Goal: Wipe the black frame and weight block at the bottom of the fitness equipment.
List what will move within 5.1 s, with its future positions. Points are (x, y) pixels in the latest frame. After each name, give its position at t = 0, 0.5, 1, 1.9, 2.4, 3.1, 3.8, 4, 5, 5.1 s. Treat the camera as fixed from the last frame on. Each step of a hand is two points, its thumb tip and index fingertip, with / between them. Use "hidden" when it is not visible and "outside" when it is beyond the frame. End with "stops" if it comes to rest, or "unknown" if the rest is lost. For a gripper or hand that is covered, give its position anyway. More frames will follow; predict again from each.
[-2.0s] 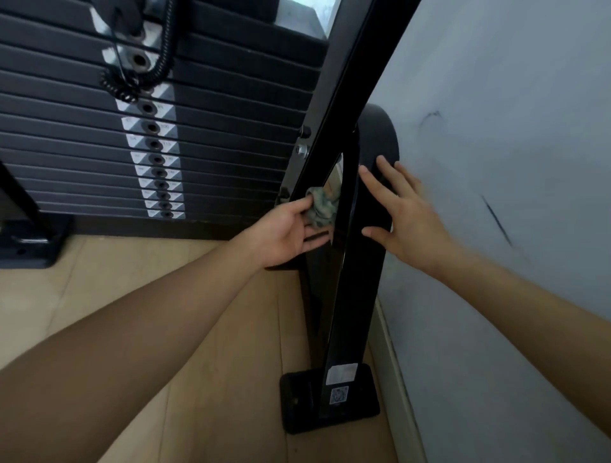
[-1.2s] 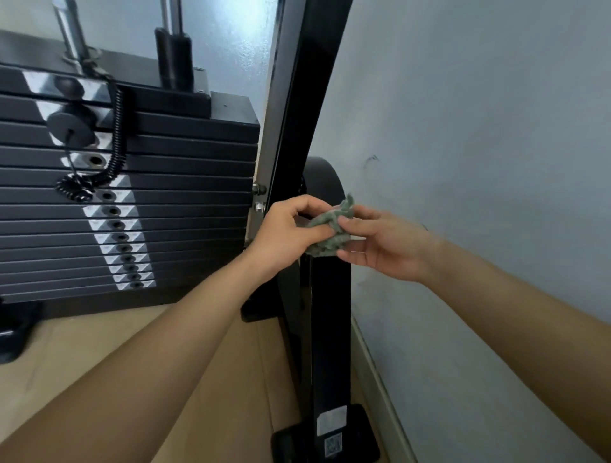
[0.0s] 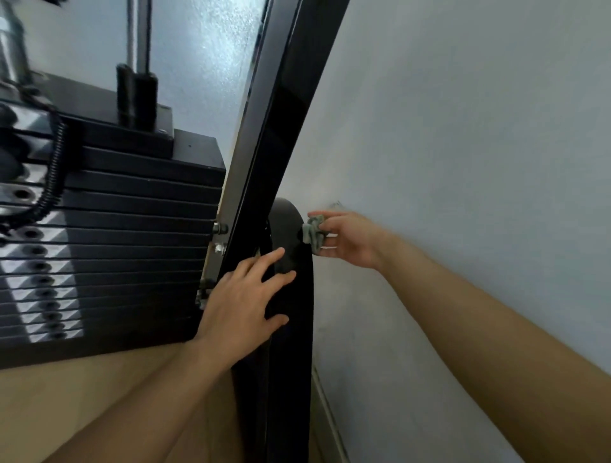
gray-green cleaning cloth: (314, 233) (298, 198) (313, 238) (322, 347) (319, 396) (317, 450) outside (321, 397) (278, 308) (269, 351)
left hand: (292, 317)/(297, 267) (292, 316)/(297, 265) (291, 316)/(295, 269) (279, 375)/(286, 332) (282, 400)/(288, 346) (284, 406)/(288, 347) (281, 411)/(289, 348) (283, 408)/(288, 352) (263, 364)/(260, 336) (247, 358)/(249, 337)
right hand: (320, 230)/(306, 219) (296, 190)/(293, 196) (311, 230)/(307, 231) (325, 324)/(312, 340) (318, 372)/(308, 387) (313, 421)/(302, 444) (309, 437)/(299, 457) (316, 375)/(307, 384) (282, 340)/(278, 318) (282, 375)/(275, 360)

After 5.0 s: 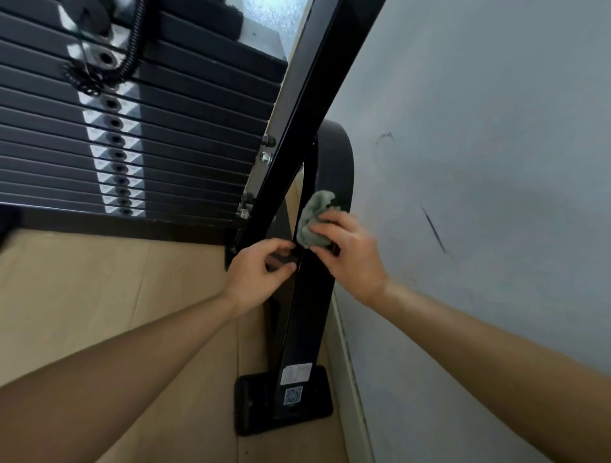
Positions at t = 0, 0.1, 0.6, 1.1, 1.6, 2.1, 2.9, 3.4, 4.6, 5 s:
gray-green cleaning cloth: (315, 219) (301, 255) (301, 277) (311, 198) (317, 92) outside outside hidden hidden hidden
left hand: (293, 266)/(293, 244) (280, 259)/(284, 242) (290, 259)/(289, 229) (284, 192)/(287, 186) (300, 43)/(304, 47) outside outside unknown
right hand: (314, 247)/(313, 227) (310, 277)/(305, 263) (313, 291)/(304, 276) (344, 205)/(338, 192) (356, 89)/(359, 79) outside outside unknown

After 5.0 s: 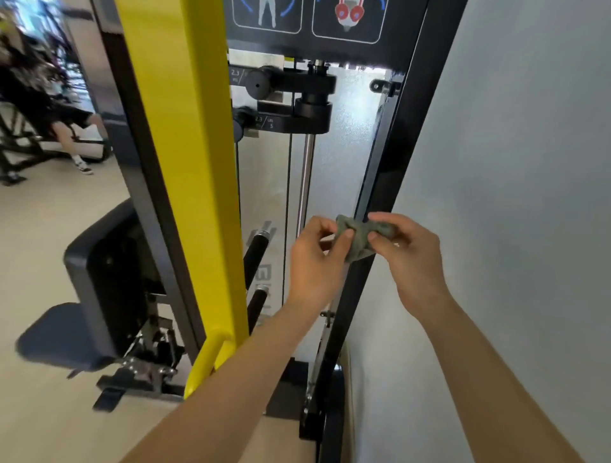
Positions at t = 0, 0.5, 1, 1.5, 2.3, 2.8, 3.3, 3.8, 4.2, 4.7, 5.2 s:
gray-green cleaning cloth: (358, 237) (234, 355) (185, 398) outside (249, 379) (243, 358) (231, 314) (177, 378) (185, 348) (208, 305) (201, 250)
left hand: (346, 234)/(344, 235) (209, 358)/(202, 359) (170, 389)/(180, 376) outside (200, 396)/(195, 374) (195, 396)/(200, 380) (126, 401)/(142, 379) (161, 399)/(182, 373) (165, 407)/(177, 368) (189, 303)/(185, 280) (174, 230)/(162, 218)
right hand: (372, 239)/(369, 218) (258, 349)/(258, 332) (197, 396)/(200, 378) outside/(225, 440) (260, 375)/(254, 362) (245, 358)/(240, 353) (221, 334)/(221, 323) (176, 384)/(168, 384) (179, 366)/(174, 354) (194, 309)/(222, 289) (223, 236)/(223, 215)

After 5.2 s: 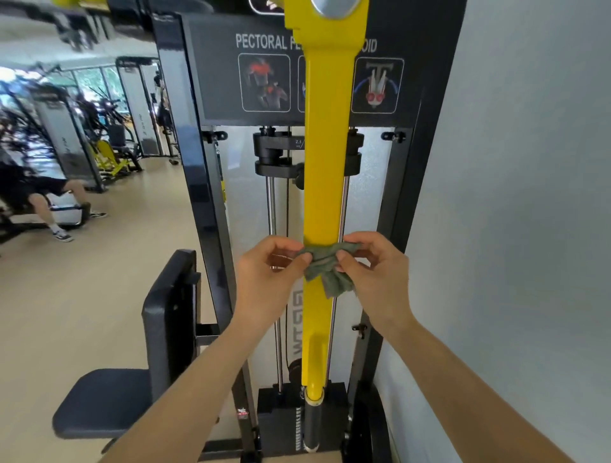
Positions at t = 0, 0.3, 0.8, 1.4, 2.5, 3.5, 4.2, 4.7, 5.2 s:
gray-green cleaning cloth: (329, 265) (332, 202) (342, 113) (327, 253) (199, 390) (217, 264) (250, 292) (235, 289) (233, 283)
left hand: (306, 256)/(302, 248) (305, 187)/(305, 177) (310, 90)/(307, 79) (306, 243)/(301, 234) (190, 377)/(191, 377) (198, 262)/(201, 259) (211, 279)/(204, 269) (212, 266)/(207, 257) (213, 268)/(208, 257)
right hand: (340, 254)/(342, 239) (345, 187)/(350, 169) (354, 84)/(364, 64) (338, 240)/(343, 228) (214, 394)/(218, 370) (227, 269)/(227, 257) (255, 290)/(262, 288) (234, 278)/(233, 287) (232, 273)/(233, 279)

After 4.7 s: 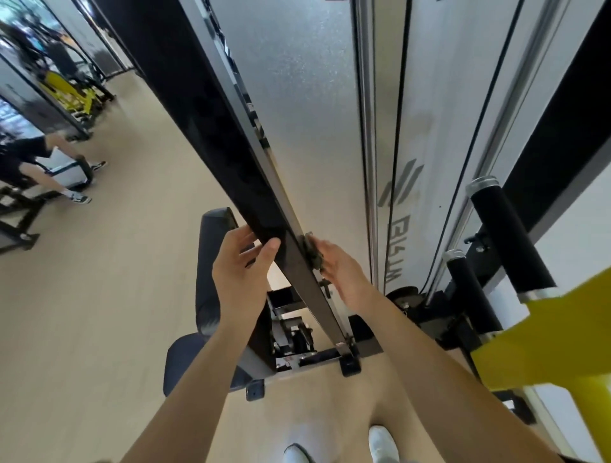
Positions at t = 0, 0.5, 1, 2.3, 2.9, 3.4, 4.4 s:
gray-green cleaning cloth: (312, 253) (314, 253) (292, 199) (282, 180) (320, 265) (334, 302) (335, 316)
left hand: (273, 240)/(258, 226) (277, 244)/(259, 225) (278, 245)/(264, 231) (254, 214)/(234, 195) (281, 261)/(271, 248) (287, 271)/(274, 254) (301, 295)/(297, 286)
right hand: (308, 239)/(307, 249) (312, 243)/(307, 241) (310, 201)/(293, 189) (300, 186)/(280, 169) (326, 274)/(317, 265) (335, 310)/(332, 299) (334, 317)/(331, 310)

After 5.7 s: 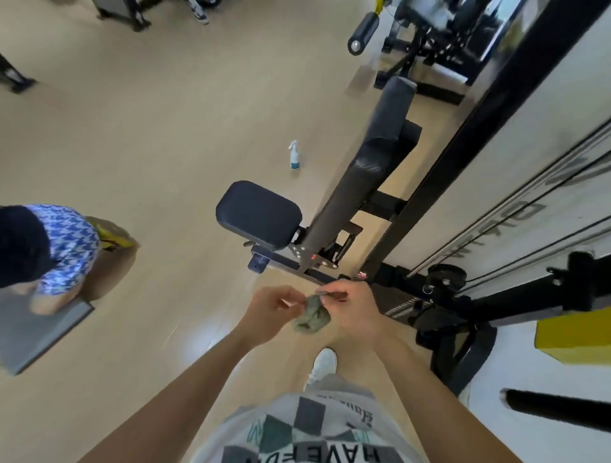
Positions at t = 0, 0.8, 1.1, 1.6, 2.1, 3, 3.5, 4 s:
gray-green cleaning cloth: (313, 314) (171, 393) (127, 391) (93, 289) (74, 217) (166, 79) (259, 80) (309, 100)
left hand: (301, 307)/(306, 305) (167, 381)/(163, 385) (116, 380)/(118, 384) (69, 285)/(68, 293) (58, 199)/(53, 206) (158, 63)/(158, 68) (251, 69)/(254, 67) (305, 91)/(307, 89)
right hand: (325, 300)/(315, 292) (182, 376)/(170, 362) (157, 385)/(159, 388) (121, 295)/(126, 292) (105, 218)/(111, 222) (187, 84)/(188, 86) (269, 93)/(270, 89) (311, 113)/(313, 110)

